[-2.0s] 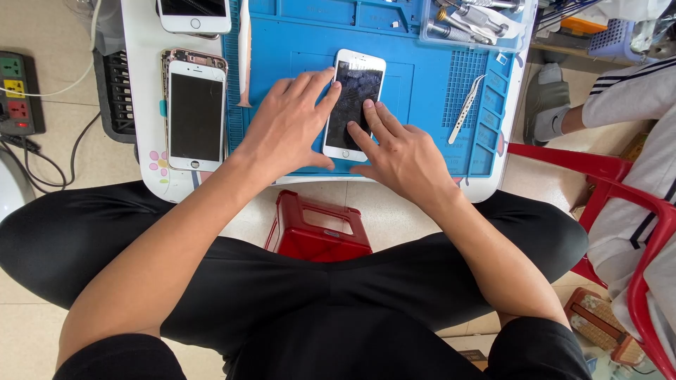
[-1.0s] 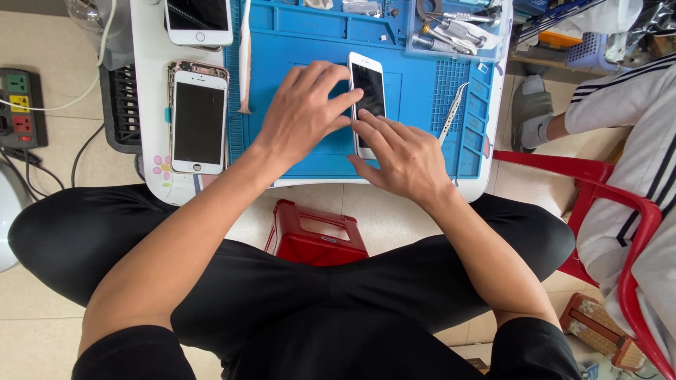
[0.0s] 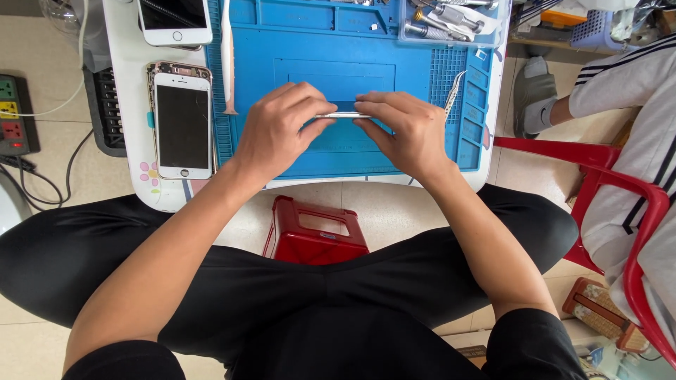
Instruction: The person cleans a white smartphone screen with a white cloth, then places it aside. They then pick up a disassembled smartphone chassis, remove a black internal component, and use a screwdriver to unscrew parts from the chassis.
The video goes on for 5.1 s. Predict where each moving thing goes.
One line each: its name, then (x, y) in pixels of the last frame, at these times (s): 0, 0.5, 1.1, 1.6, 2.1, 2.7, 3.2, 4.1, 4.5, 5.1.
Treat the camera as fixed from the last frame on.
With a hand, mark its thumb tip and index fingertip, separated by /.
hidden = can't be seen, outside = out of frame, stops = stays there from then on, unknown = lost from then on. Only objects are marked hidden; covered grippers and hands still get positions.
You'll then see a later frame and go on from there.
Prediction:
white smartphone with silver back: (346, 114) (342, 117) (353, 114) (354, 105) (369, 117) (345, 122) (354, 109) (356, 119) (354, 108) (347, 88)
left hand: (332, 114)/(331, 115) (337, 115)/(340, 116) (338, 111)/(335, 109) (337, 107)/(328, 103) (351, 114)/(344, 109) (341, 119)/(346, 116) (339, 109)/(338, 105) (349, 121)/(345, 112) (336, 107)/(328, 92) (321, 86)/(321, 78)
right hand: (359, 115)/(355, 109) (355, 115)/(352, 112) (377, 116)/(380, 113) (390, 102)/(392, 100) (377, 111)/(391, 111) (362, 118)/(359, 119) (373, 103)/(372, 99) (364, 128)/(377, 114) (376, 125)/(390, 115) (388, 102)/(390, 107)

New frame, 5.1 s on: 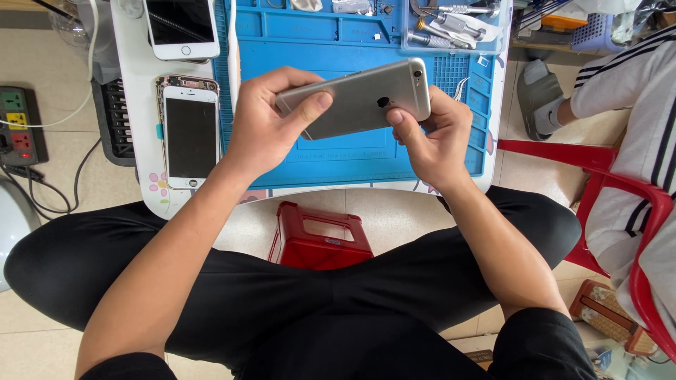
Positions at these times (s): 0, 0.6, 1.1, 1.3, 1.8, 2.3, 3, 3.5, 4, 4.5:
white smartphone with silver back: (354, 99) (382, 103) (408, 118) (412, 118) (393, 108) (391, 104) (381, 105) (374, 81) (357, 104) (350, 105)
left hand: (329, 98)/(328, 89) (360, 118)/(377, 100) (387, 138)/(407, 125) (393, 142)/(410, 127) (374, 138)/(390, 117) (370, 131)/(388, 103) (377, 140)/(383, 95) (355, 136)/(358, 47) (351, 143)/(348, 72) (337, 134)/(345, 71)
right hand: (394, 112)/(396, 117) (411, 106)/(429, 58) (428, 117)/(454, 60) (436, 114)/(452, 55) (430, 102)/(426, 54) (432, 99)/(400, 67) (440, 92)/(384, 74) (405, 102)/(392, 80) (502, 40)/(494, 40) (491, 22)/(497, 14)

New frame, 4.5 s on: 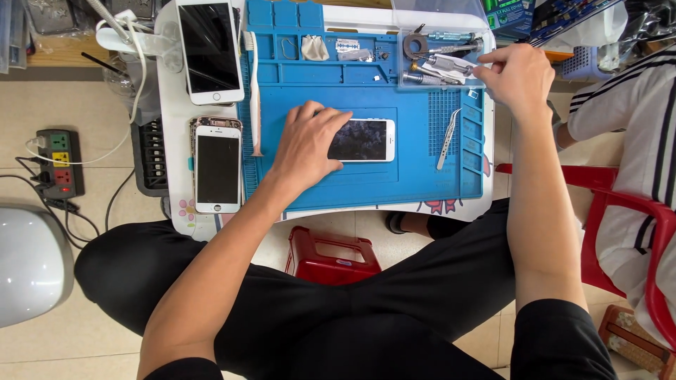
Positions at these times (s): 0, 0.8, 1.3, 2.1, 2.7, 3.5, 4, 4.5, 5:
white cleaning cloth: (458, 66) (404, 169) (377, 140) (376, 137) (376, 136) (385, 138) (383, 118) (380, 118) (379, 133)
left hand: (343, 165)/(349, 111) (397, 171)/(398, 139) (362, 127)/(372, 121) (354, 123)/(375, 128) (363, 126)/(375, 125) (393, 159)/(389, 138) (368, 120)/(365, 129) (362, 129)/(354, 130) (360, 118)/(362, 130)
right hand: (476, 65)/(481, 58) (406, 143)/(417, 164) (382, 137)/(382, 137) (384, 131)/(383, 140) (397, 122)/(384, 144) (386, 134)/(387, 148) (406, 121)/(434, 87) (394, 123)/(399, 112) (405, 124)/(406, 134)

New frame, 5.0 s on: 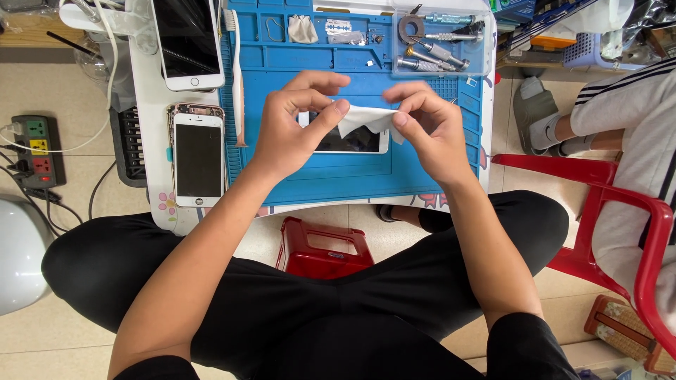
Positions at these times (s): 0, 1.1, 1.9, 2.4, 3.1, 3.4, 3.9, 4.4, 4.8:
white cleaning cloth: (368, 121) (349, 117) (346, 132) (338, 136) (367, 138) (368, 121) (379, 137) stops
left hand: (346, 105)/(348, 119) (339, 97)/(340, 100) (348, 102)/(341, 110) (345, 110)/(333, 101) (364, 136)/(366, 129) (361, 127)/(360, 113) (323, 155)/(315, 102) (328, 153)/(316, 112) (332, 152)/(317, 114)
right hand: (395, 113)/(396, 123) (368, 133)/(359, 118) (367, 129)/(358, 139) (347, 152)/(344, 155) (372, 127)/(368, 136) (370, 124)/(377, 118) (368, 164)/(366, 150) (364, 171)/(370, 145) (365, 169)/(368, 146)

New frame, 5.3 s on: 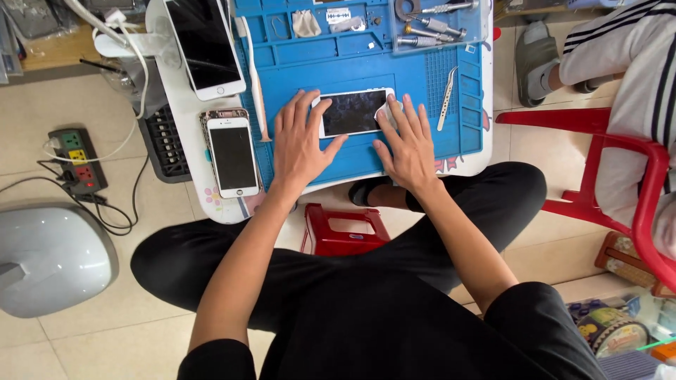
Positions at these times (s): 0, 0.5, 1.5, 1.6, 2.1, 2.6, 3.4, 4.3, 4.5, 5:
white cleaning cloth: (389, 114) (394, 126) (385, 95) (358, 113) (375, 105) (377, 89) (358, 97) (335, 95) (344, 116) (351, 99)
left hand: (346, 133)/(329, 101) (347, 139)/(330, 105) (339, 141)/(327, 106) (339, 141)/(325, 106) (335, 141)/(325, 113) (334, 142)/(324, 115) (334, 144)/(325, 115) (328, 141)/(320, 110) (333, 142)/(321, 110) (335, 143)/(320, 108)
right hand: (373, 139)/(376, 112) (373, 169)/(383, 127) (345, 135)/(373, 90) (326, 161)/(345, 113) (351, 146)/(368, 102) (352, 126)/(370, 82) (336, 141)/(348, 98) (315, 140)/(326, 94) (322, 165)/(333, 116) (329, 140)/(341, 96)

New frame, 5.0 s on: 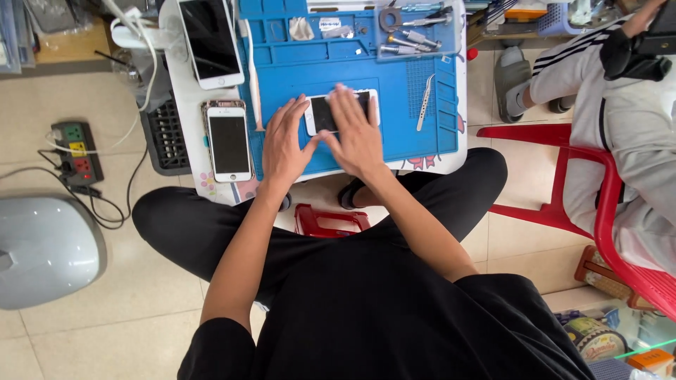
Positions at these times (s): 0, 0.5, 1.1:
white cleaning cloth: (338, 95) (334, 110) (315, 97)
right hand: (317, 132)/(329, 93) (313, 149)/(321, 109) (296, 143)/(302, 99)

